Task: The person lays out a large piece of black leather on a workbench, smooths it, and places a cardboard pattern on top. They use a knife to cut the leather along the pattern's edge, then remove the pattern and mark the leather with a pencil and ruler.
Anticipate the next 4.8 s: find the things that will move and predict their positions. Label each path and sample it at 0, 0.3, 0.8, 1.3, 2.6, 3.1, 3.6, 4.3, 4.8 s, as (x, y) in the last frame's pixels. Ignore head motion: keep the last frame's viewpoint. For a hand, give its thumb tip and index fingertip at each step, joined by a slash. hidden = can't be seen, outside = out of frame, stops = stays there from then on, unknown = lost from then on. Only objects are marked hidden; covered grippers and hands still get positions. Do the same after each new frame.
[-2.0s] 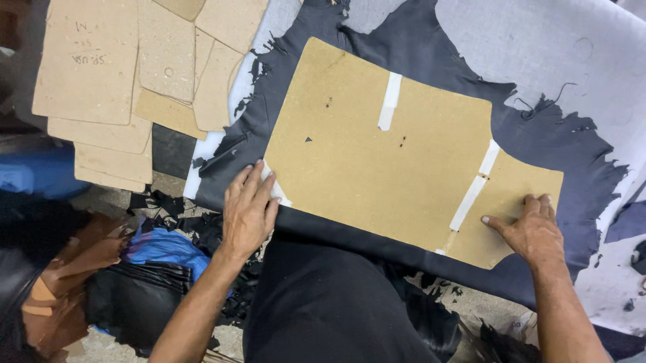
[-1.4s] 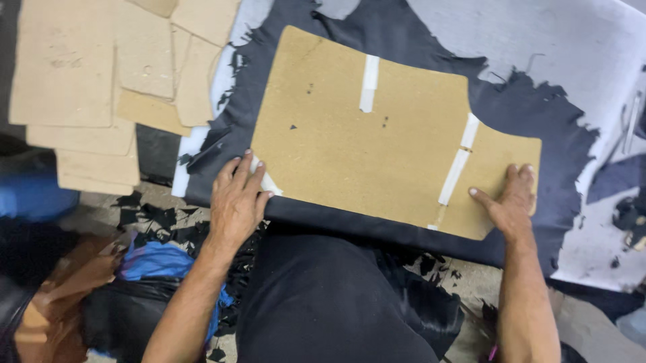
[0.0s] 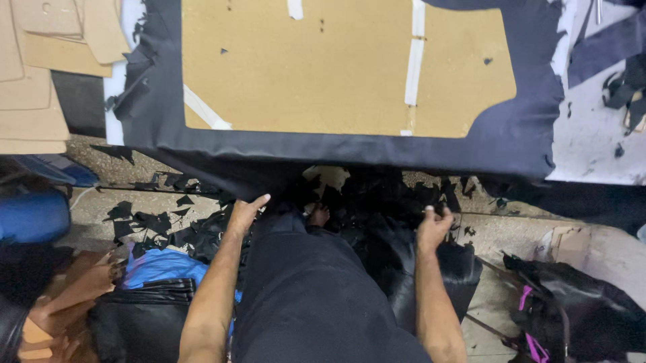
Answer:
large black leather hide: (323, 151) (339, 159) (358, 190) (339, 188) (323, 167) (319, 164) (328, 150) (337, 149) (350, 162)
large taped cardboard pattern: (338, 63) (338, 63) (338, 63) (338, 63) (338, 63) (338, 63) (338, 63) (311, 65) (313, 96)
left hand: (268, 197)/(261, 184) (257, 271)/(255, 248) (229, 299)/(214, 275) (218, 286)/(193, 261) (223, 285)/(197, 261) (218, 283)/(182, 266) (225, 239)/(208, 228) (259, 104)/(208, 70) (243, 120)/(198, 84)
right hand: (431, 197)/(449, 198) (422, 205)/(410, 200) (453, 241)/(452, 225) (454, 227)/(444, 212) (373, 216)/(364, 195) (385, 235)/(382, 223) (376, 239)/(375, 251) (522, 59)/(541, 52) (511, 31)/(519, 39)

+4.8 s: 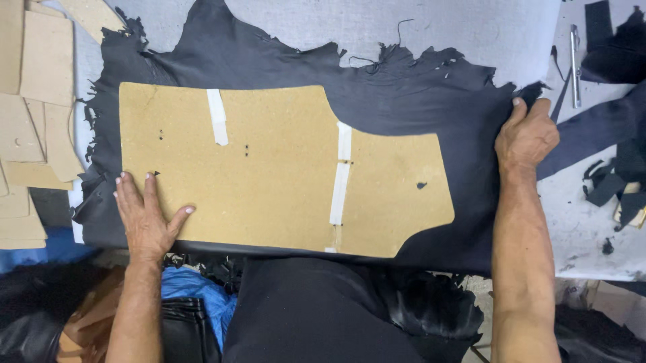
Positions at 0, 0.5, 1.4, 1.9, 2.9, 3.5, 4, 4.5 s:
large taped cardboard pattern: (278, 169) (278, 169) (264, 182) (129, 212) (244, 187) (285, 171) (283, 161) (301, 149)
left hand: (195, 206)/(148, 173) (193, 210)/(145, 182) (185, 229)/(114, 215) (101, 288)/(61, 288) (122, 255)/(100, 232) (158, 207)/(134, 193) (160, 201)/(127, 187) (140, 251)/(131, 226)
right hand: (517, 101)/(528, 111) (417, 79)/(439, 57) (426, 87)/(442, 66) (344, 216)/(328, 177) (371, 158)/(372, 135) (379, 202)/(421, 168) (376, 188)/(421, 147) (380, 188)/(420, 132)

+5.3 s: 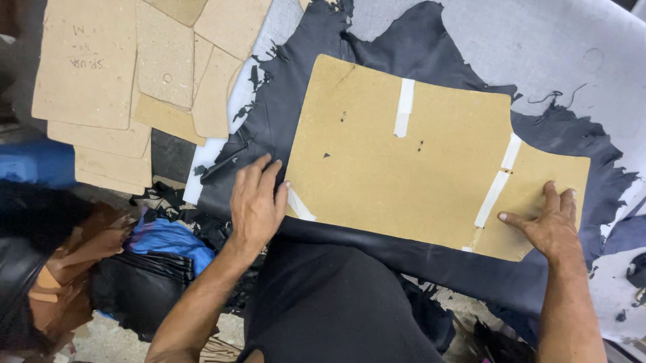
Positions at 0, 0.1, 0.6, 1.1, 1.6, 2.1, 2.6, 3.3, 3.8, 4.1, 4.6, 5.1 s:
large black leather hide: (394, 252) (394, 252) (394, 252) (394, 252) (394, 252) (394, 252) (394, 252) (390, 266) (368, 239) stops
large taped cardboard pattern: (424, 161) (427, 160) (431, 157) (451, 166) (453, 170) (431, 168) (424, 175) (424, 175) (424, 175) (424, 175) (431, 185) (411, 175)
left hand: (289, 185)/(282, 161) (298, 185)/(289, 155) (311, 188)/(297, 151) (425, 245)/(423, 217) (437, 250)/(439, 230) (306, 175)/(302, 152) (378, 164)/(357, 110) (374, 164)/(361, 114) (384, 166)/(369, 110) (377, 171)/(365, 100) (354, 174)/(344, 94) (347, 179)/(335, 97)
right hand: (498, 221)/(551, 183) (498, 218)/(552, 181) (499, 217)/(553, 182) (500, 219)/(552, 183) (499, 217)/(551, 182) (499, 222)/(553, 186) (454, 167)/(479, 132) (359, 53)/(374, 32) (526, 236)/(557, 231) (512, 267)/(533, 264) (520, 275)/(542, 269) (468, 295)/(479, 286)

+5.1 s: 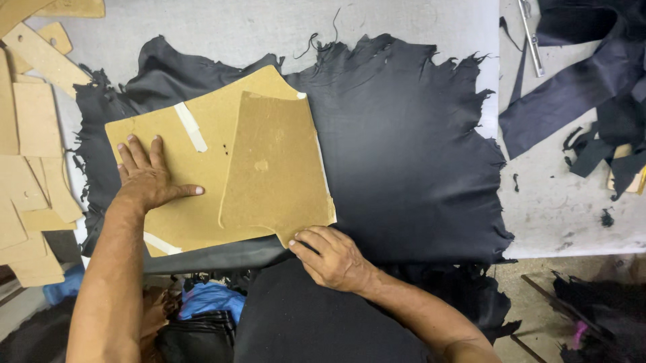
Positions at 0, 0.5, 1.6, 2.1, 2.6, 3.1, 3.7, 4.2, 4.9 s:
large taped cardboard pattern: (227, 166) (230, 164) (253, 152) (253, 152) (253, 152) (237, 153) (245, 157) stops
left hand: (202, 194)/(155, 137) (201, 197)/(154, 139) (204, 192)/(159, 138) (200, 175)/(151, 129) (205, 175)/(156, 125) (194, 174)/(146, 126) (188, 178)/(141, 129) stops
right hand: (299, 255)/(294, 242) (303, 269)/(308, 234) (407, 177)/(434, 155) (413, 172)/(437, 151) (402, 180)/(429, 156) (321, 218)/(326, 198) (401, 173)/(423, 153) (403, 177)/(423, 156) (379, 179)/(407, 158)

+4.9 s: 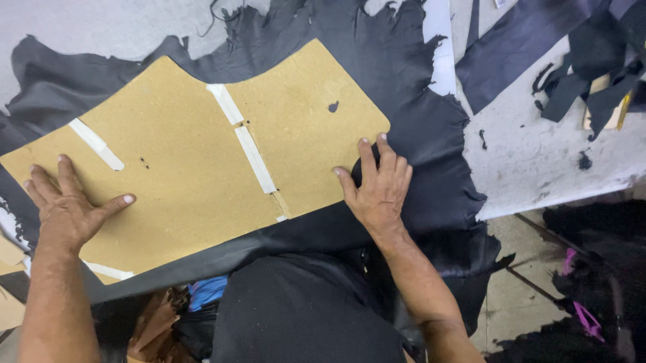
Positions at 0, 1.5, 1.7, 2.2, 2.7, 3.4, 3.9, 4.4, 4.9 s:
large taped cardboard pattern: (197, 166) (217, 133) (216, 135) (195, 130) (228, 137) (234, 130) (158, 144) (189, 141) (161, 152)
left hand: (135, 203)/(61, 159) (106, 251)/(72, 236) (88, 264)/(64, 251) (165, 279)/(163, 255) (110, 262)/(85, 251) (117, 256)/(90, 245) (109, 290)/(99, 268) (129, 280)/(118, 256) (63, 244)/(41, 235)
right hand: (339, 172)/(365, 144) (297, 148)/(326, 63) (302, 148)/(323, 55) (317, 111)/(303, 81) (293, 151)/(312, 53) (300, 147)/(318, 53) (301, 134)/(321, 39) (302, 132)/(322, 40) (289, 134)/(300, 41)

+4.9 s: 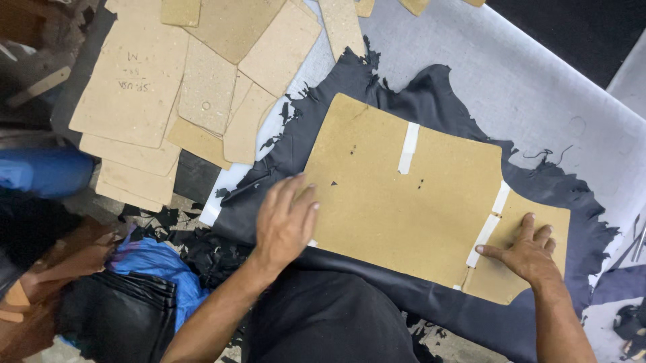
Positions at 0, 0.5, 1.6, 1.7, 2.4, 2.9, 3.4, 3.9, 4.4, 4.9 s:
large black leather hide: (389, 283) (397, 264) (387, 293) stops
large taped cardboard pattern: (424, 200) (423, 215) stops
slim metal knife: hidden hidden outside outside outside outside outside outside outside (409, 167)
left hand: (317, 201)/(312, 181) (393, 170)/(376, 120) (407, 191)/(389, 133) (407, 190)/(389, 133) (403, 186)/(390, 128) (407, 184)/(394, 126) (358, 179)/(350, 120) (343, 174)/(323, 168) (387, 202)/(383, 139) (374, 188)/(357, 121)
right hand: (476, 250)/(529, 212) (392, 106)/(400, 91) (500, 292)/(539, 289) (498, 289)/(538, 287) (497, 289)/(535, 288) (637, 298)/outside outside outside outside (412, 184)/(412, 170)

